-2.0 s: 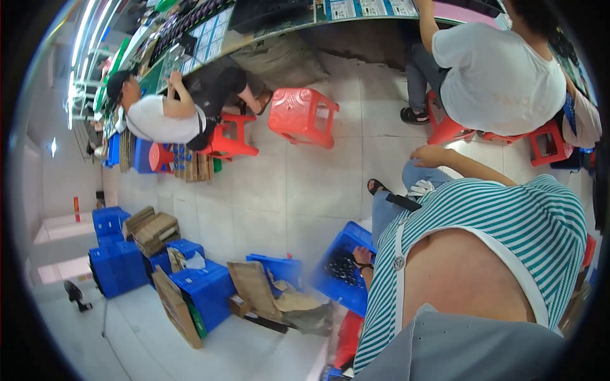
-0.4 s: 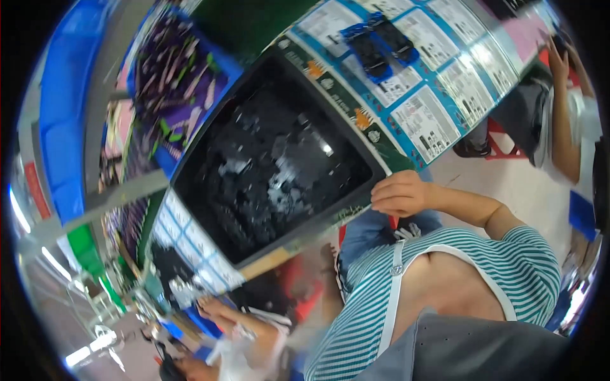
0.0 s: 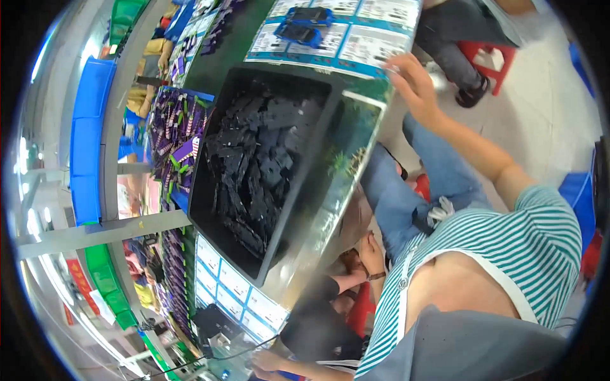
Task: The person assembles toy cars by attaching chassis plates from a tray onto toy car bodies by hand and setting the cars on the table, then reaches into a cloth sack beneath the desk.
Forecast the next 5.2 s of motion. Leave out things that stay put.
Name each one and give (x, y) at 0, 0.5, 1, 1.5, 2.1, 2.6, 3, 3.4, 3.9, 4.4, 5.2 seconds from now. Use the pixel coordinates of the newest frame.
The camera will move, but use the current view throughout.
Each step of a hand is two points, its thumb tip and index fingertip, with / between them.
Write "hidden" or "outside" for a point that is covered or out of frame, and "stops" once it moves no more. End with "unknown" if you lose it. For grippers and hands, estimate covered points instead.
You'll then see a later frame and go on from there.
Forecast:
blue toy car body: (299, 35) (299, 35) (299, 35) (295, 34) (262, 161) (264, 214) (264, 198) (270, 201) (268, 222) (266, 228) (268, 198)
left hand: (371, 238)/(370, 233) (323, 260)/(321, 251) (311, 256)/(313, 249) (311, 255)/(316, 247) (260, 239)/(263, 188) (244, 239)/(241, 208) (245, 224)/(241, 190) (249, 232)/(246, 196) (243, 249)/(242, 214) (245, 253)/(241, 222) (250, 230)/(247, 195)
right hand: (390, 77)/(385, 69) (360, 68)/(358, 57) (321, 38)/(324, 19) (304, 43)/(307, 19) (306, 163)/(277, 124) (278, 126)/(278, 101) (279, 134)/(270, 119) (281, 154)/(254, 136) (268, 138)/(242, 138) (256, 139)/(252, 118) (277, 210)/(248, 188)

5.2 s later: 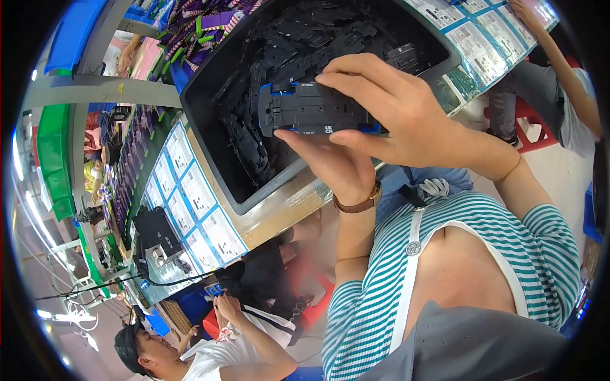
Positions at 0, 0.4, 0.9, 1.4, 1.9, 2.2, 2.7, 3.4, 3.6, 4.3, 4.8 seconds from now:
blue toy car body: (319, 110) (312, 111) (297, 106) (307, 104) (313, 98) (314, 106) (321, 109) (326, 104) (232, 171) (197, 183) (206, 182)
black chassis plate: (315, 108) (312, 108) (296, 107) (306, 106) (313, 99) (314, 107) (321, 111) (326, 107) (231, 177) (198, 181) (204, 182)
left hand: (277, 138)/(292, 94) (283, 138)/(301, 91) (270, 110)/(276, 81) (291, 101)/(299, 72) (298, 97)/(304, 70) (303, 102)/(311, 72) (291, 123)/(288, 91) (300, 138)/(289, 119) (216, 195)/(209, 177) (187, 181)/(193, 185) (206, 194)/(207, 154)
right hand: (345, 132)/(334, 82) (338, 129)/(322, 83) (361, 107)/(346, 60) (369, 106)/(355, 77) (385, 100)/(365, 68) (379, 119)/(366, 76) (378, 125)/(363, 83) (369, 144)/(356, 87) (404, 134)/(383, 58) (451, 5)/outside outside

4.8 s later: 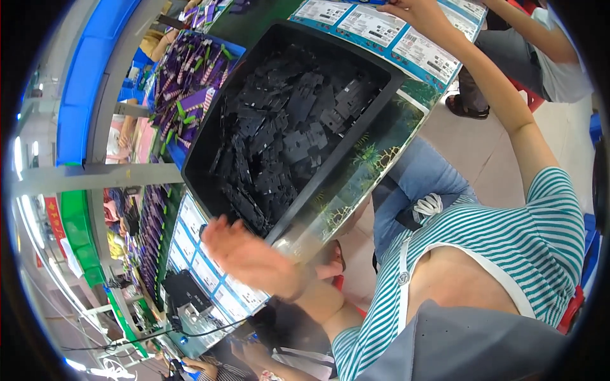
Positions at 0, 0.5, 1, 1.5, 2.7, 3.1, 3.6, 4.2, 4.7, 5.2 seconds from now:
blue toy car body: (374, 2) (260, 173) (263, 169) (264, 173) (255, 180) (258, 181) (261, 182) (265, 180) (274, 182) (206, 256)
black chassis plate: hidden hidden hidden (278, 94) (264, 169) (266, 174) (266, 179) (267, 180) (278, 182) (205, 256)
left hand: (210, 257)/(205, 226) (235, 203)/(235, 166) (240, 196)/(239, 162) (241, 196)/(242, 163) (243, 194)/(242, 159) (247, 189)/(246, 165) (244, 196)/(242, 171) (252, 187)/(240, 172) (232, 212)/(237, 190) (202, 259)/(198, 253)
right hand: (383, 9)/(386, 0) (315, 150)/(295, 134) (272, 66)/(267, 64) (279, 112)/(261, 87) (272, 187)/(237, 168) (292, 183)/(253, 164) (303, 176)/(280, 140) (300, 176)/(279, 150) (312, 184)/(288, 153) (334, 161)/(300, 115)

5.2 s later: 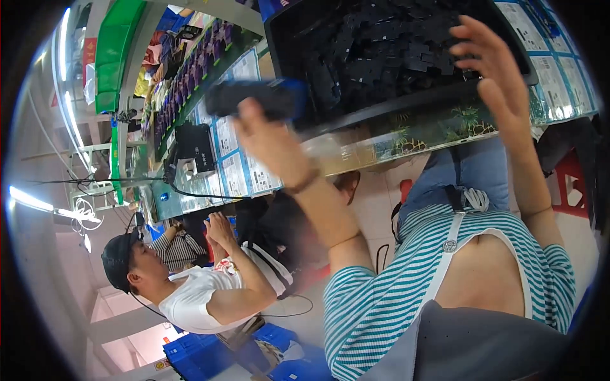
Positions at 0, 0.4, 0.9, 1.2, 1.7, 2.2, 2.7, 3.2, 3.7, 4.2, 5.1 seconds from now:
blue toy car body: (257, 99) (239, 128) (253, 114) stops
blue toy car body: hidden hidden hidden (530, 12) (437, 32) (385, 47) (391, 45) (383, 50) (377, 57) (384, 54) (411, 48)
black chassis plate: (254, 101) (239, 127) (251, 114) stops
black chassis plate: hidden hidden hidden hidden hidden (417, 4) (414, 8) (388, 47) (377, 53) (381, 58) (398, 52)
left hand: (247, 104)/(243, 98) (231, 126)/(234, 130) (212, 109)/(207, 105) (298, 85)/(298, 49) (346, 57)/(379, 20) (329, 59)/(355, 30) (335, 56)/(359, 27) (335, 69)/(359, 34) (332, 76)/(358, 39) (355, 54)/(365, 37) (377, 45)/(381, 30)
right hand: (478, 83)/(467, 27) (555, 56)/(553, 46) unknown

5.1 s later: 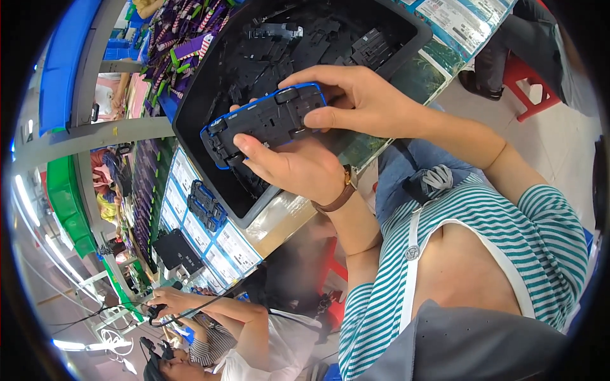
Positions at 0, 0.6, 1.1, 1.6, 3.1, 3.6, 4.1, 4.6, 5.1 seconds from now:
blue toy car body: (264, 124) (268, 119) (266, 116) (193, 232) (202, 227) stops
blue toy car body: outside outside outside outside (279, 101) (254, 131) (259, 130) (256, 117) (269, 105)
black chassis plate: (264, 125) (268, 120) (266, 116) (192, 233) (200, 227) stops
black chassis plate: hidden hidden hidden hidden hidden (317, 55) (306, 28) (308, 41) (261, 77)
left hand: (236, 142)/(241, 110) (242, 138)/(240, 111) (234, 138)/(236, 116) (182, 243)/(178, 236) (230, 146)/(242, 84) (228, 155)/(228, 116) (229, 154)/(236, 113) (222, 144)/(229, 102) (242, 128)/(241, 92)
right hand: (309, 121)/(287, 90) (313, 125)/(289, 87) (312, 113)/(288, 84) (412, 49)/(376, 24) (315, 108)/(280, 50) (333, 47)/(321, 30) (349, 35)/(306, 29) (325, 18)/(313, 30) (302, 85)/(270, 56)

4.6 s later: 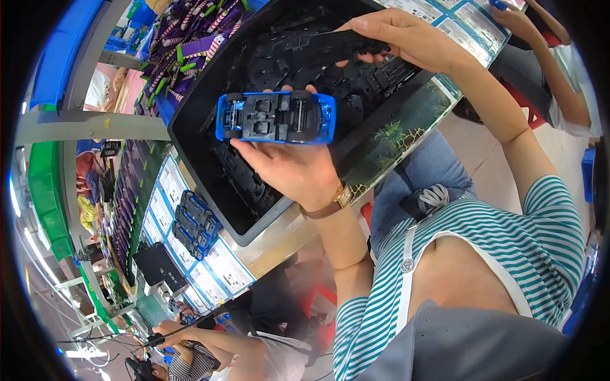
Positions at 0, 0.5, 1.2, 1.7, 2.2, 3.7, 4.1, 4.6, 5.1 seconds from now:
blue toy car body: (275, 117) (289, 108) (280, 118) (287, 117) (291, 119) (299, 124) (292, 128) (168, 258) (187, 243)
black chassis plate: (334, 50) (292, 73) (280, 114) (287, 117) (289, 121) (299, 130) (292, 129) (166, 257) (185, 241)
left hand: (230, 145)/(242, 100) (254, 130)/(257, 92) (262, 126)/(268, 98) (262, 124)/(258, 103) (265, 129)/(255, 104) (240, 146)/(238, 123) (261, 139)/(260, 118) (159, 253)/(154, 259) (175, 237)/(181, 240)
right hand: (357, 29)/(338, 40) (332, 89)/(307, 53) (315, 125)/(292, 98) (338, 83)/(320, 76) (331, 102)/(312, 90) (341, 123)/(321, 95) (334, 117)/(316, 94) (468, 41)/(448, 20) (449, 24)/(456, 1)

